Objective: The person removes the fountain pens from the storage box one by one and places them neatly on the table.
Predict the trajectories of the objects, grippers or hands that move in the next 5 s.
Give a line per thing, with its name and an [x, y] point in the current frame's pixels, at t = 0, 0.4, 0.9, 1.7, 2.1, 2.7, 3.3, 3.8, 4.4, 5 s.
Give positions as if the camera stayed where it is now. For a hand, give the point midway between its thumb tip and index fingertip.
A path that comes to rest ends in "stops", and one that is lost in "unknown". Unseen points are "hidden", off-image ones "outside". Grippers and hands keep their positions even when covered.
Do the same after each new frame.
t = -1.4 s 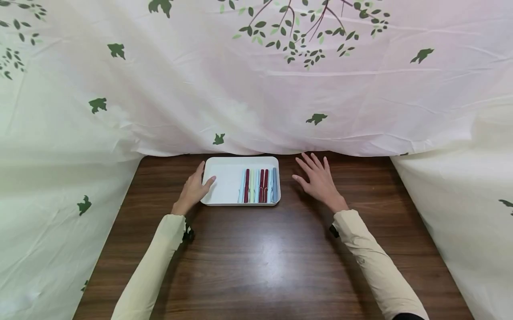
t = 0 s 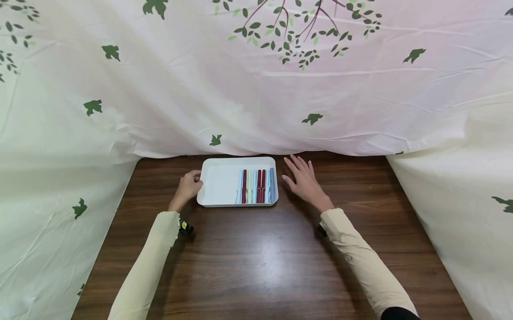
light blue fountain pen: [268, 186] [268, 186] [268, 186] [268, 186] [268, 186] [267, 180] [266, 174] [266, 176] [268, 176] [281, 171]
right hand: [289, 167] [285, 168] [280, 170] [273, 175] [270, 177] [271, 184] [271, 183] [268, 183] [267, 176] [282, 167]

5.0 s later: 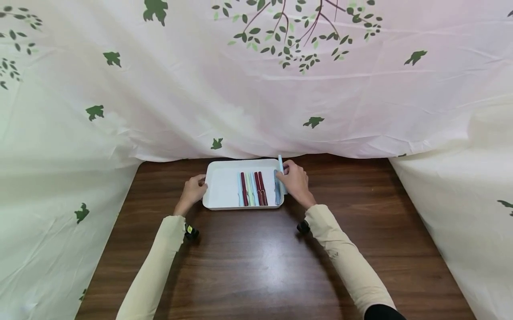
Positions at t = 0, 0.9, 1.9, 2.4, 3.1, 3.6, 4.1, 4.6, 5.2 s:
light blue fountain pen: [282, 174] [296, 177] stops
right hand: [283, 170] [299, 173] [298, 175] [297, 171] [275, 171] [262, 184] [263, 190] stops

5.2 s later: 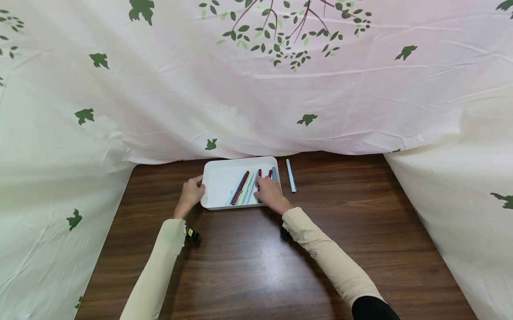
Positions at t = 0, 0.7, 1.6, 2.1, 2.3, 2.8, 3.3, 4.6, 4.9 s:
dark red fountain pen: [260, 181] [259, 181] [258, 179] [261, 176] [261, 174] [261, 170] [271, 165] [294, 169] [298, 170]
right hand: [260, 191] [260, 183] [262, 183] [263, 176] [265, 175] [266, 171] [276, 165] [299, 168] [301, 167]

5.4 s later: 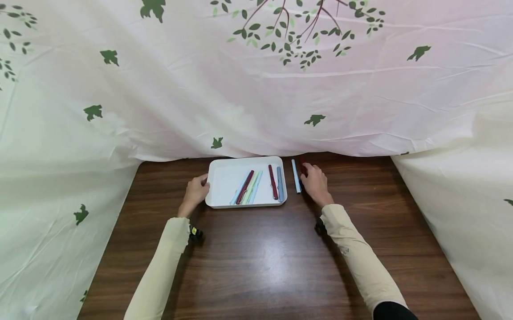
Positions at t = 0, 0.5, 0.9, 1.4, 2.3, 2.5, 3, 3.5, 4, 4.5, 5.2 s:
right hand: [308, 169] [307, 170] [308, 171] [309, 169] [299, 161] [293, 161] [279, 166] [272, 176] [272, 185] [272, 181] [266, 184]

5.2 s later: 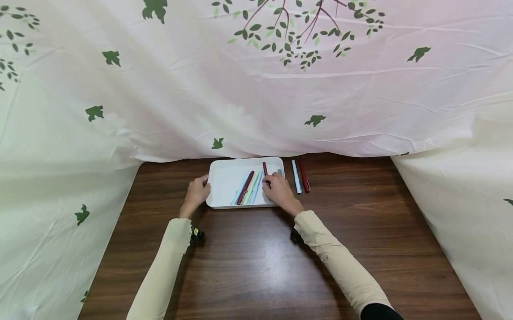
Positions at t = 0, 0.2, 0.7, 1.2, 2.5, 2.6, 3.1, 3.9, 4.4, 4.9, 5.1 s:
dark red fountain pen: [267, 176] [267, 176] [261, 175] [263, 170] [278, 163] [279, 163] [283, 166] [300, 166] [308, 166] [312, 172] [312, 172]
right hand: [267, 184] [267, 184] [268, 181] [271, 173] [283, 168] [284, 167] [290, 169] [307, 170] [314, 171] [318, 174] [318, 173]

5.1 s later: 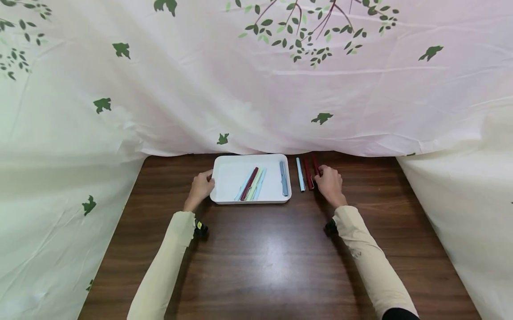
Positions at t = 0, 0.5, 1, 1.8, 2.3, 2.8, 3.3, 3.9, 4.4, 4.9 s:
grey-blue fountain pen: [284, 179] [284, 179] [284, 179] [284, 179] [284, 179] [284, 179] [283, 174] [282, 168] [279, 176] [274, 177]
right hand: [323, 172] [323, 172] [322, 172] [314, 165] [311, 165] [294, 166] [274, 172] [282, 175] [282, 183] [279, 186]

